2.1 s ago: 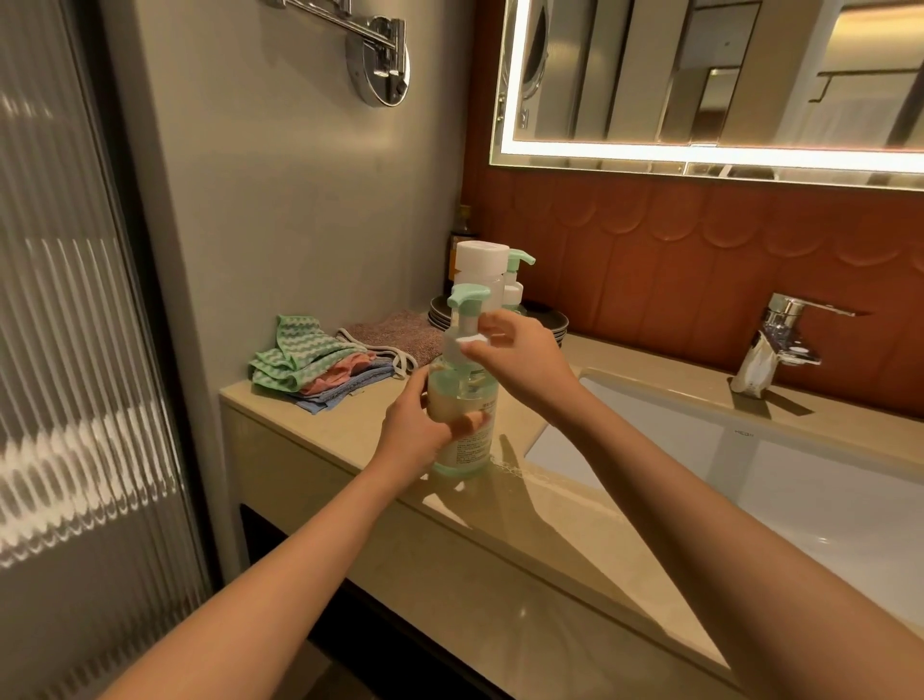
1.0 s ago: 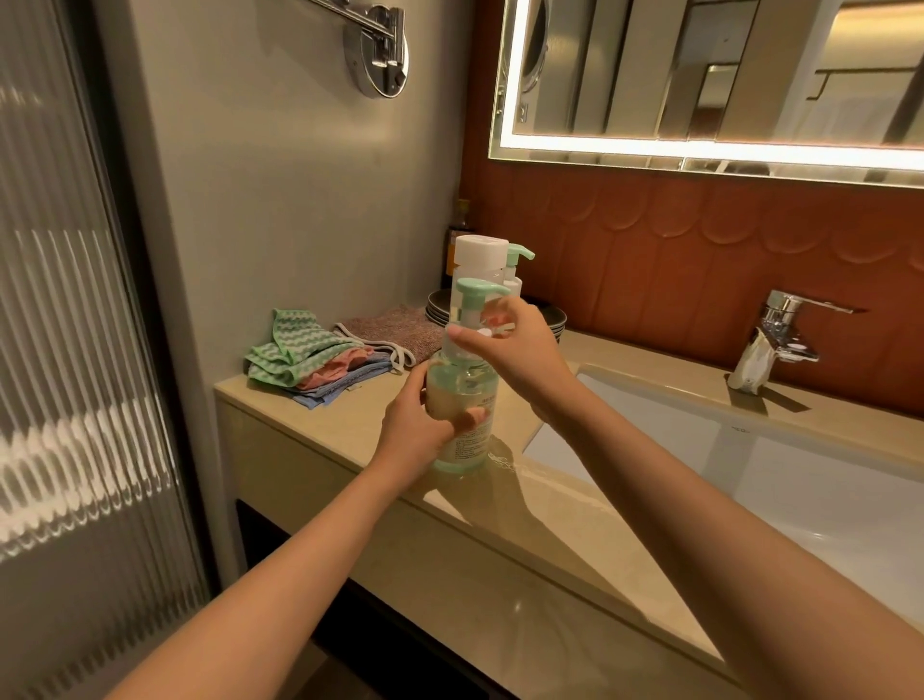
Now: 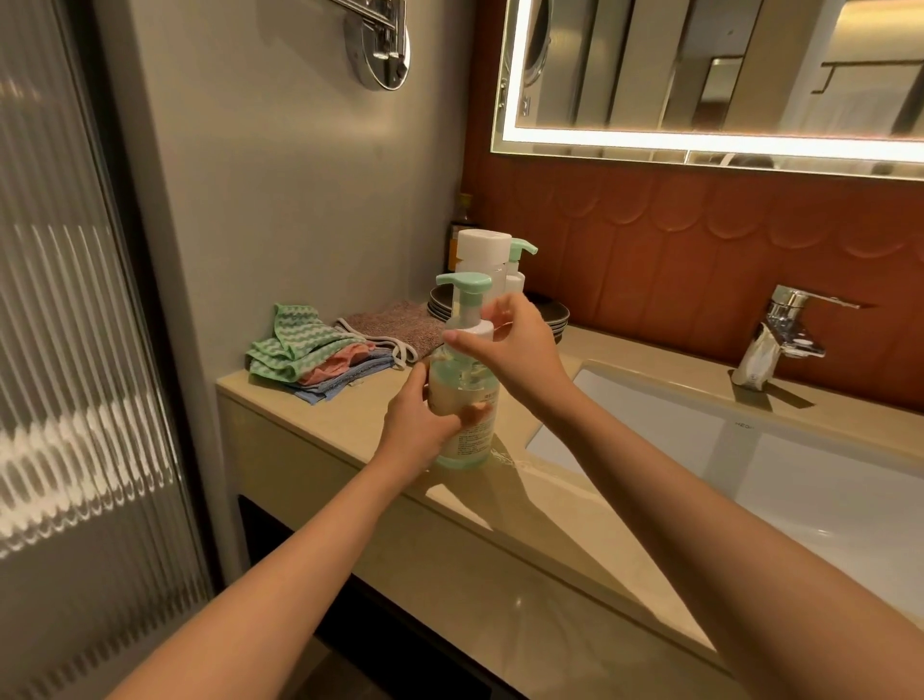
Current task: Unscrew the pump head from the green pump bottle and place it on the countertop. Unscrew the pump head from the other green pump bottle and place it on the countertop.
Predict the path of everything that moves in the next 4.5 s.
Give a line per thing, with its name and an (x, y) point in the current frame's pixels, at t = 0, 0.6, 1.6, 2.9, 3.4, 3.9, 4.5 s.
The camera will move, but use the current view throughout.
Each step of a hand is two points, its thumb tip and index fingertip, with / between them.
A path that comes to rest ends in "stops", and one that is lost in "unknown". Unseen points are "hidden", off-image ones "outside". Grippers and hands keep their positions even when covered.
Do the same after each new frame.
green pump bottle: (465, 407) (465, 409) (463, 409) (382, 377) stops
green and white pump head: (469, 307) (472, 307) (520, 243) (427, 382) (439, 373) stops
left hand: (480, 408)/(454, 363) (484, 403)/(454, 353) (479, 408)/(454, 356) (358, 358)/(325, 334) (441, 372)/(438, 376) (489, 320)/(499, 333) (487, 319)/(499, 334)
right hand: (444, 323)/(480, 307) (456, 327)/(464, 297) (493, 260)/(517, 243) (422, 387)/(440, 389) (521, 351)/(525, 359) (514, 283)/(543, 264) (495, 294)/(508, 269)

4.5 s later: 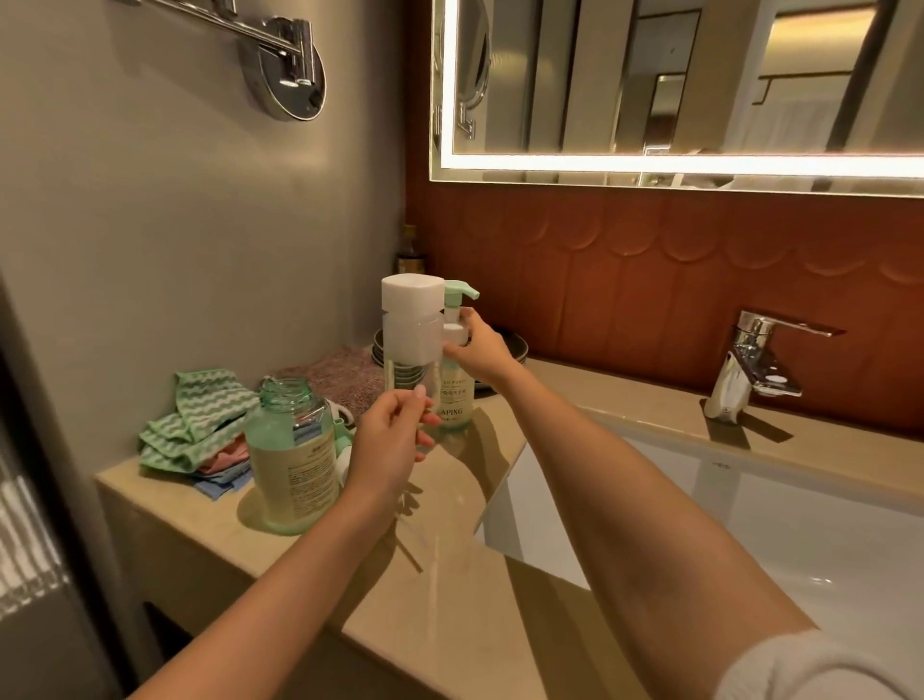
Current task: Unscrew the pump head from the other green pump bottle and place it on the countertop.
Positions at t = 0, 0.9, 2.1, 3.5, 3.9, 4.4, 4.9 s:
green pump bottle: (456, 390) (428, 499) (436, 494) stops
green and white pump head: (455, 316) (433, 390) (434, 392) (432, 398) stops
left hand: (416, 384)/(434, 399) (435, 507)/(394, 428) (456, 520)/(413, 451) (455, 519)/(415, 456) (459, 523)/(413, 454) (454, 518)/(414, 458) (451, 519)/(412, 453)
right hand: (435, 344)/(451, 312) (411, 430)/(433, 367) (422, 408)/(439, 367) (417, 407)/(440, 356) (411, 403)/(446, 362) stops

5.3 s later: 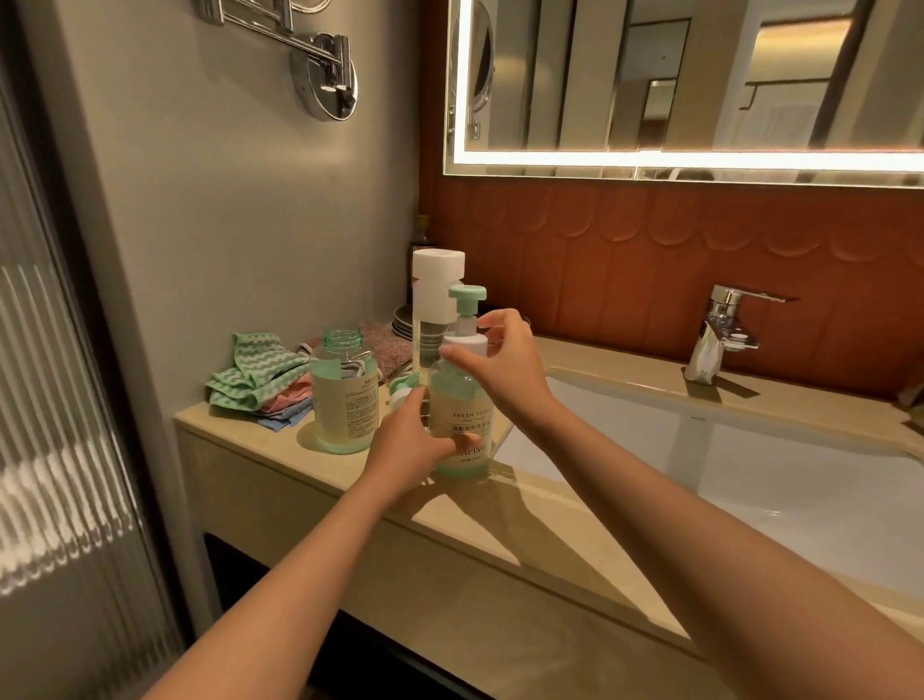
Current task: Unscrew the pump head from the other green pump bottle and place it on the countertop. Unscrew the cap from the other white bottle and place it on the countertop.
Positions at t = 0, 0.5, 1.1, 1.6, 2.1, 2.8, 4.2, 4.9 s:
green pump bottle: (462, 419) (461, 416) (443, 407) (429, 395) (416, 376) (410, 367) (402, 372) (402, 372)
green and white pump head: (466, 326) (463, 326) (505, 243) (541, 329) (484, 370) (480, 373) hidden hidden
tall white and clear bottle: (433, 329) (433, 329) (433, 329) (433, 329) (433, 329) (433, 329) (465, 378) (467, 377)
white bottle cap: (439, 264) (439, 264) (439, 264) (439, 264) (439, 264) (439, 264) (469, 284) (467, 285)
left hand: (476, 433)/(443, 388) (476, 435)/(442, 389) (461, 432)/(427, 384) (446, 418)/(411, 379) (434, 397)/(388, 349) (422, 392)/(373, 324) (403, 394)/(372, 349) (497, 384)/(427, 348)
right hand: (442, 339)/(476, 313) (440, 346)/(473, 310) (488, 262)/(495, 242) (522, 333)/(532, 341) (471, 364)/(488, 377) (436, 298)/(475, 281) (455, 329)/(472, 311) (430, 265)/(467, 275)

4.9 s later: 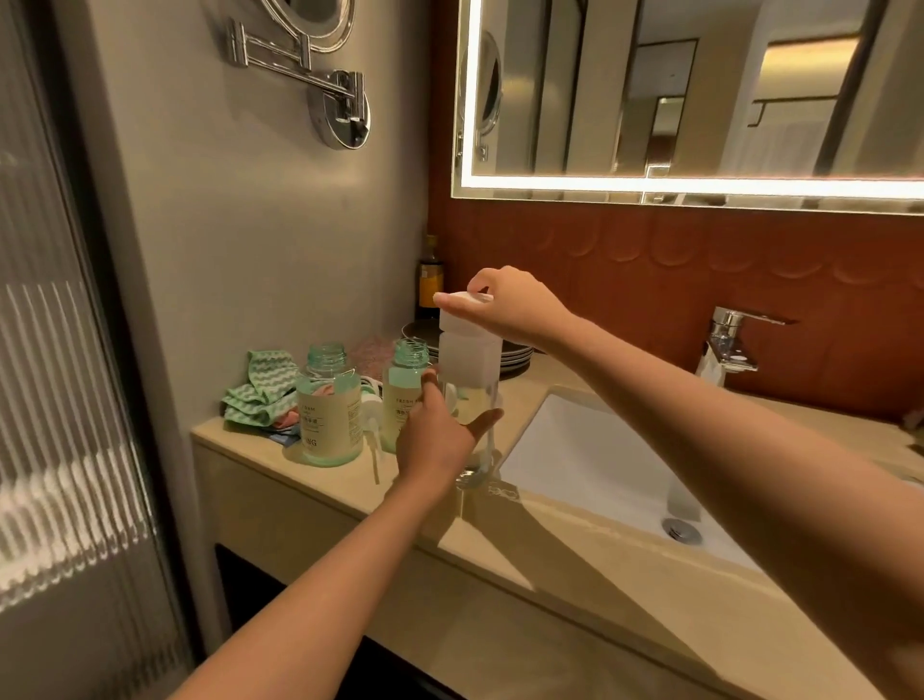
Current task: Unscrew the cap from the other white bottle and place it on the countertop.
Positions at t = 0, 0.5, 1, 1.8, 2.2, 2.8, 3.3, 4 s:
right hand: (434, 292)/(470, 299) (434, 286)/(475, 280) (428, 303)/(465, 290) (434, 306)/(441, 282) (444, 311)/(456, 297) (434, 294)/(459, 261) (430, 291)/(445, 249) (430, 304)/(462, 280)

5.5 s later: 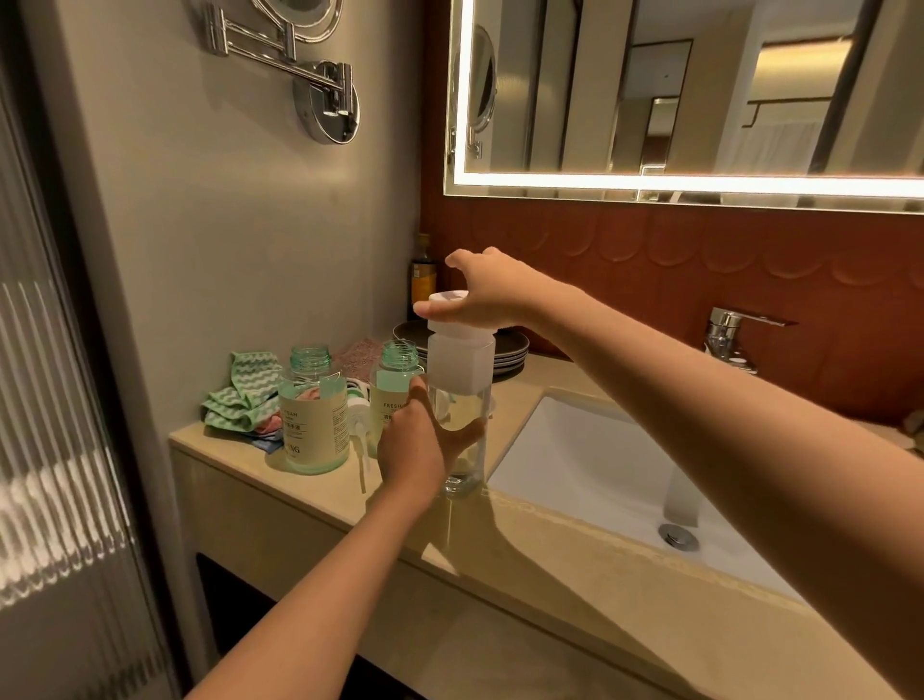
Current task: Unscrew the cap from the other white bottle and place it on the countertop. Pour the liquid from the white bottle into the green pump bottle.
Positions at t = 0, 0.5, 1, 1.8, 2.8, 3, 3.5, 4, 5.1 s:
green pump bottle: (315, 416) (315, 416) (315, 416) (315, 416) (354, 388) (422, 410) (495, 450) stops
tall white and clear bottle: (461, 401) (460, 402) (448, 401) (447, 401) (467, 373) (521, 371) (589, 399) (584, 387) (588, 375)
white bottle cap: (459, 310) (467, 293) (511, 412) (484, 423) (484, 423) (484, 423) hidden hidden hidden
left hand: (483, 410)/(424, 378) (472, 413)/(429, 380) (474, 417)/(422, 377) (398, 392)/(384, 388) (390, 384)/(326, 334) (456, 410)/(398, 346) (522, 453)/(473, 385) stops
right hand: (413, 307)/(442, 262) (446, 292)/(458, 252) (499, 427)/(510, 397) (485, 373)/(483, 357) (429, 364)/(472, 316) (482, 361)/(521, 309) (552, 423)/(570, 346) (559, 420)/(560, 339) (570, 401)/(553, 320)

